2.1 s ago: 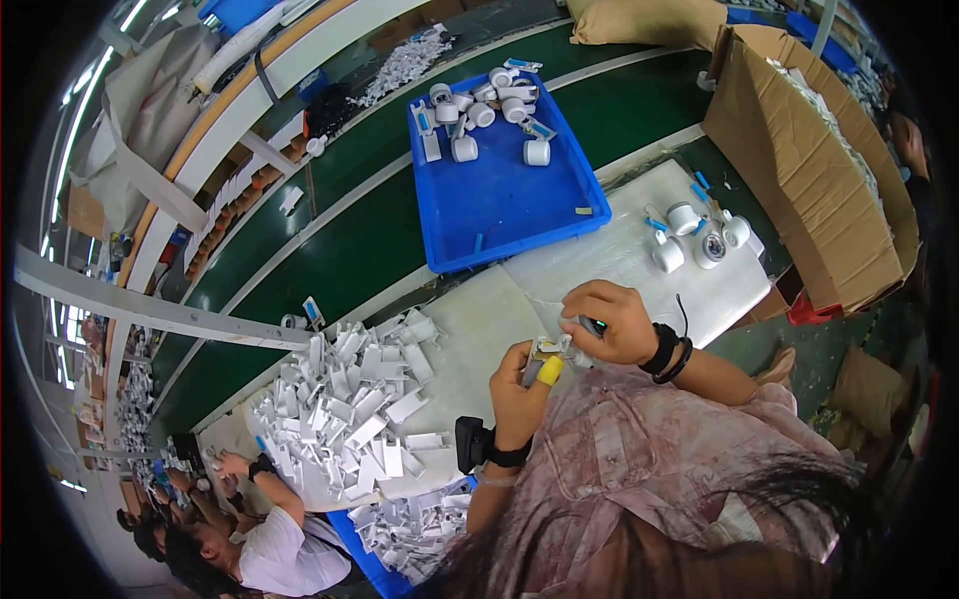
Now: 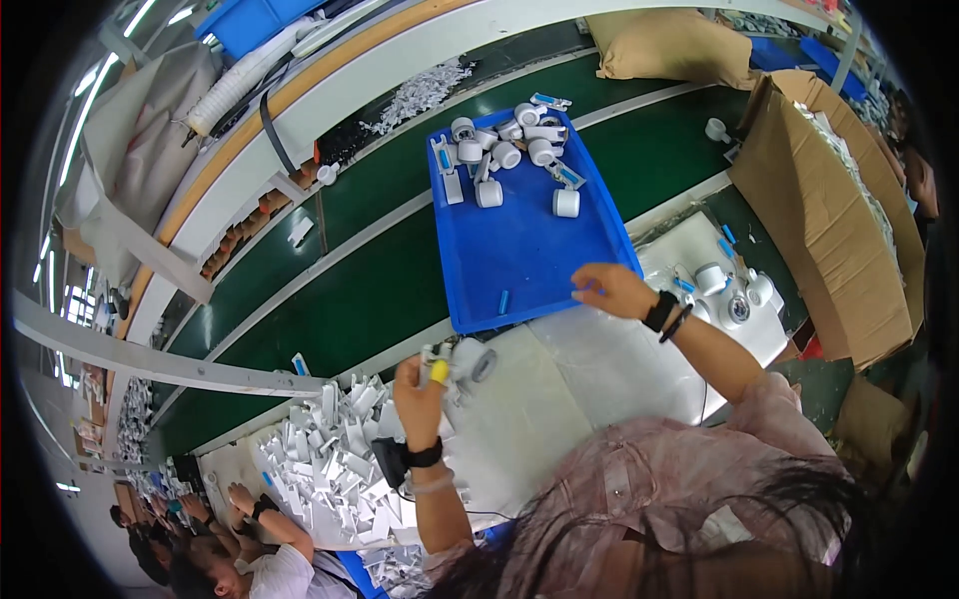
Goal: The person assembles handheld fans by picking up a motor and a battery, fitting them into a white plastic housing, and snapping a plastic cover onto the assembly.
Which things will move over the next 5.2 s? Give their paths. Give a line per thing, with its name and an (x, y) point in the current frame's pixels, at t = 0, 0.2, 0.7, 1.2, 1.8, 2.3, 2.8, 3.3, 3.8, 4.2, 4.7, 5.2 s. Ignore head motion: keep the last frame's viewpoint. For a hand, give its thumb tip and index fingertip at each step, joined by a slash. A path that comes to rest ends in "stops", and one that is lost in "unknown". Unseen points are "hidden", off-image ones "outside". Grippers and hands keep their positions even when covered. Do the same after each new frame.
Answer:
white fan assembly with blue battery: (457, 364) (396, 323) (355, 338) stops
white fan assembly with blue battery: (566, 193) (567, 190) (567, 204) (551, 325) (572, 432) (595, 421) (598, 434) (603, 439) (603, 439) (601, 436) stops
left hand: (439, 368)/(432, 361) (391, 323)/(381, 321) (404, 339)/(386, 326) (537, 351)/(495, 305) (570, 438)/(564, 397) (572, 417)/(580, 397) (592, 433)/(592, 402) (603, 443)/(599, 414) (602, 448)/(600, 417) (601, 438)/(599, 410) (595, 431)/(601, 415) (585, 436)/(580, 417)
right hand: (579, 299)/(578, 285) (566, 213)/(572, 203) (557, 187)/(565, 194) (547, 298)/(545, 305) (607, 437)/(597, 428) (616, 403)/(622, 402) (621, 427)/(623, 429) (622, 427)/(622, 433) (617, 428)/(620, 430) (616, 428)/(618, 428) (614, 432)/(613, 418) (612, 417)/(607, 389)

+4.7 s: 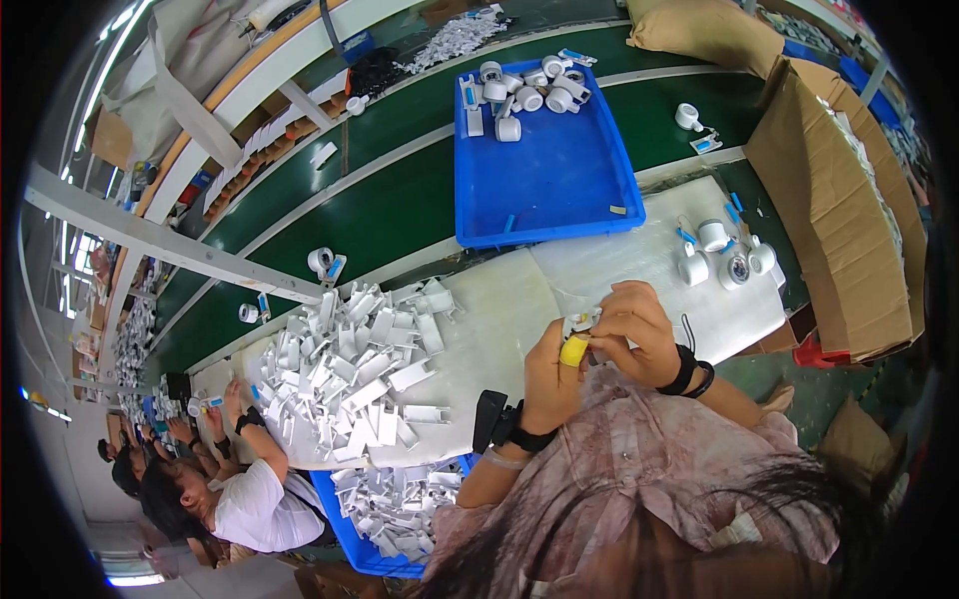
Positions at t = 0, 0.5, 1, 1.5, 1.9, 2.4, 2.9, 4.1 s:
white fan assembly with blue battery: (581, 328) (607, 318) (612, 360) (610, 366) (604, 356) (601, 343) (603, 332) (408, 223)
left hand: (580, 338)/(587, 326) (569, 340)/(566, 321) (559, 343)/(552, 327) (575, 357)/(567, 340) (566, 354)/(555, 341) (563, 353)/(554, 341) (565, 354)/(559, 338) (386, 233)/(380, 231)
right hand: (599, 342)/(599, 323) (599, 329)/(596, 299) (608, 311)/(593, 325) (579, 337)/(566, 353) (586, 342)/(582, 341) (587, 343)/(582, 338) (587, 342)/(584, 336) (662, 189)/(660, 176)

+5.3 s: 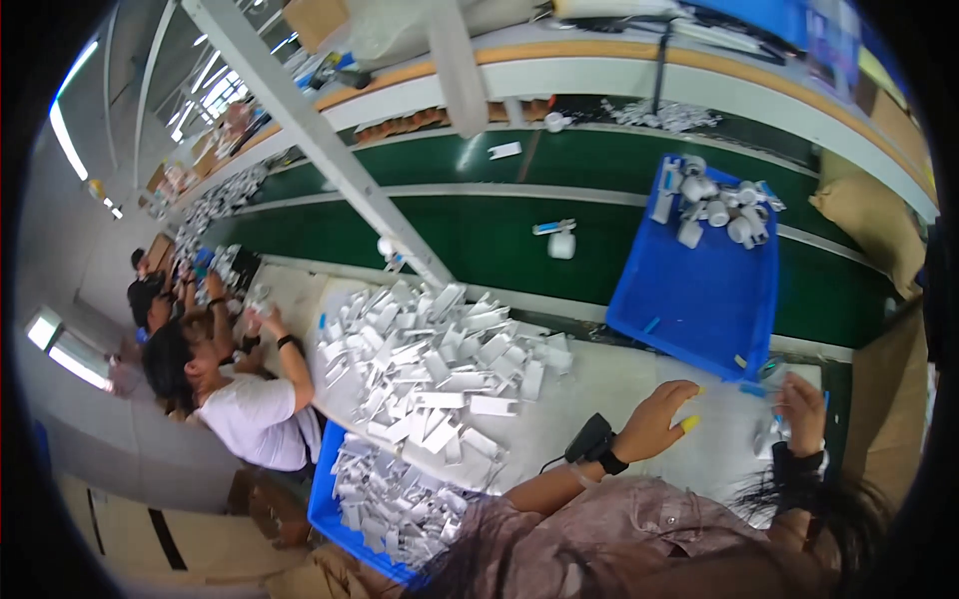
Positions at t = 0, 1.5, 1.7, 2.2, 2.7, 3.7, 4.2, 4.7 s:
white fan assembly with blue battery: (770, 392) (703, 472) (717, 473) (722, 477) (723, 476) (721, 475) (719, 470) (716, 481)
left hand: (690, 421)/(698, 387) (671, 433)/(685, 423) (675, 427)/(691, 416) (676, 464)/(693, 440) (676, 474)/(690, 450) (676, 468)/(691, 446) (674, 468)/(687, 449) (679, 487)/(684, 446)
right hand: (790, 389)/(788, 376) (695, 451)/(704, 444) (705, 460)/(712, 446) (698, 471)/(703, 468) (696, 471)/(702, 469) (693, 472)/(699, 468) (686, 474)/(695, 468) (687, 491)/(696, 487)

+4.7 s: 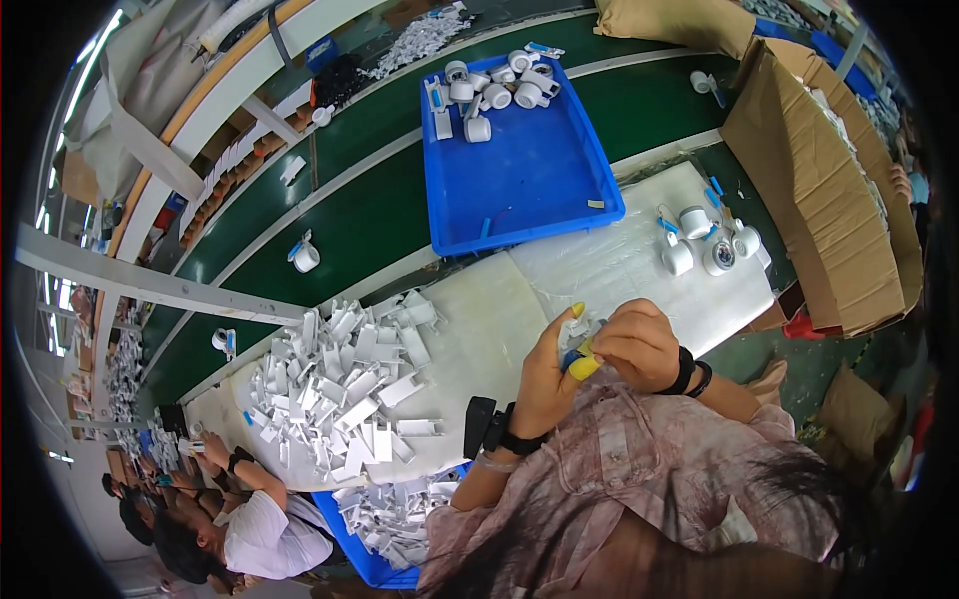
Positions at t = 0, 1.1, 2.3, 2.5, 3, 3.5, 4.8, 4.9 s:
white fan assembly with blue battery: (578, 338) (584, 340) (586, 328) (585, 340) (586, 345) (584, 346) (391, 261) (383, 253)
left hand: (594, 354)/(572, 314) (595, 357)/(583, 320) (579, 350)/(572, 331) (566, 352)/(558, 337) (562, 358)/(558, 344) (561, 357)/(559, 344) (385, 261)/(373, 257) (390, 266)/(367, 258)
right hand: (600, 354)/(601, 346) (604, 356)/(601, 346) (598, 314)/(583, 302) (592, 328)/(586, 304) (588, 341)/(591, 314) (587, 343)/(589, 317) (596, 252)/(588, 242) (571, 217)/(562, 207)

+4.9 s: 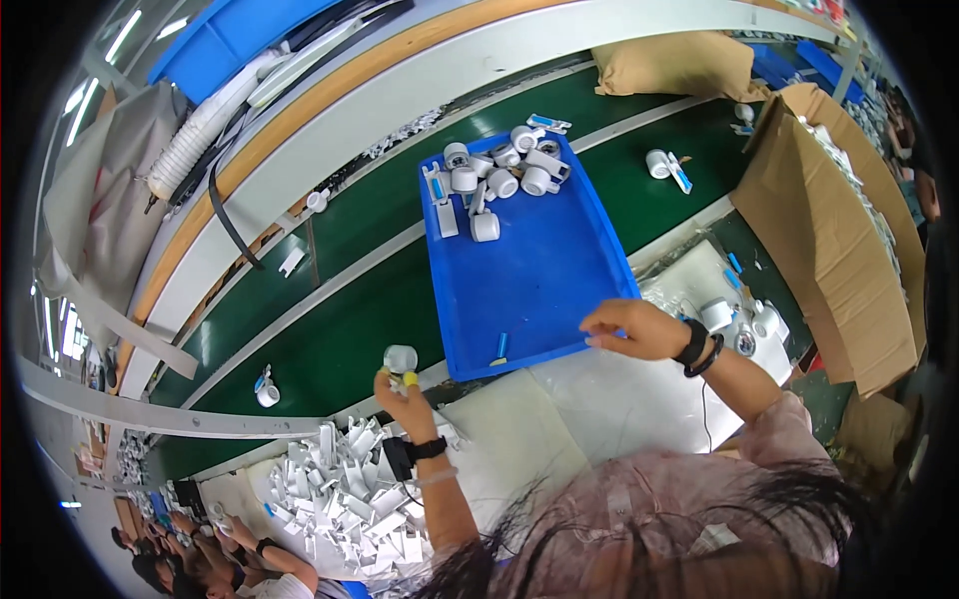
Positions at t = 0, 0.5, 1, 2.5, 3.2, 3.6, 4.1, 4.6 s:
white fan assembly with blue battery: (400, 370) (324, 396) stops
white fan assembly with blue battery: (482, 220) (490, 224) (501, 228) (599, 465) (601, 465) (599, 465) (598, 459) (452, 412)
left hand: (408, 379)/(383, 371) (497, 421)/(493, 408) (504, 413)/(502, 399) (565, 470)/(567, 457) (569, 474)/(571, 461) (569, 474)/(570, 461) (566, 470)/(567, 457) (434, 412)/(434, 408)
right hand: (599, 343)/(588, 331) (472, 212)/(497, 203) (492, 207)/(495, 219) (620, 435)/(599, 448) (617, 450)/(599, 454) (616, 445)/(598, 454) (615, 436)/(596, 449) (609, 410)/(601, 414)

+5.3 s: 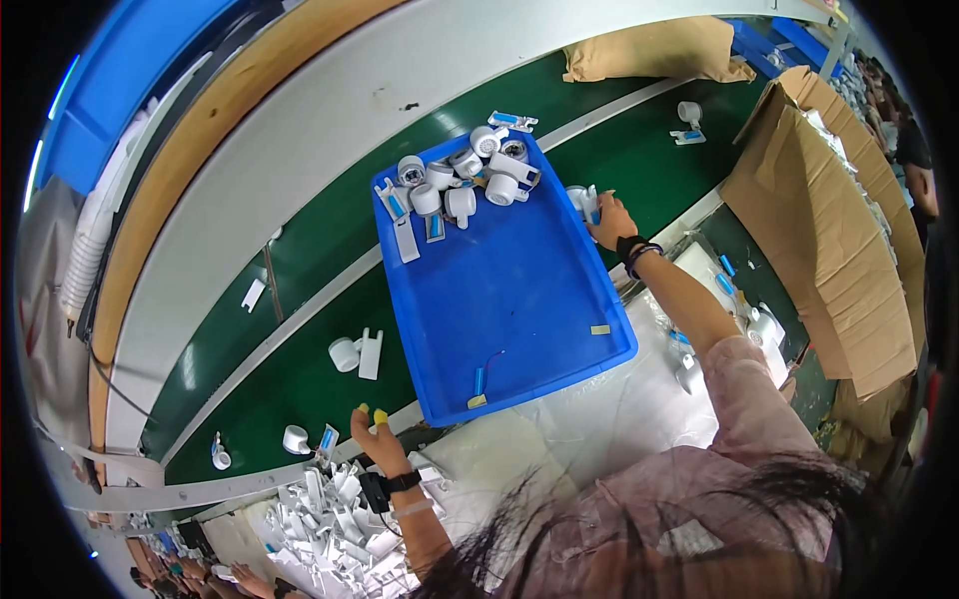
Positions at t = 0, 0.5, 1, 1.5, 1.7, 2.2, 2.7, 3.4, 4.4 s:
white fan assembly with blue battery: (586, 205) (660, 243) (608, 537) outside outside outside outside outside outside
left hand: (379, 421)/(359, 409) (491, 446)/(486, 428) (585, 445)/(589, 429) (570, 502)/(588, 486) (570, 520)/(592, 502) (556, 518)/(563, 491) (565, 547)/(581, 523) (576, 525)/(574, 505) (589, 538)/(592, 517)
right hand: (585, 226)/(600, 197) (639, 247)/(628, 234) (607, 480)/(597, 456) (592, 506)/(569, 478) (592, 520)/(574, 510) (614, 529)/(613, 523) (618, 550)/(616, 544) (607, 517)/(605, 518) (608, 524)/(610, 531)

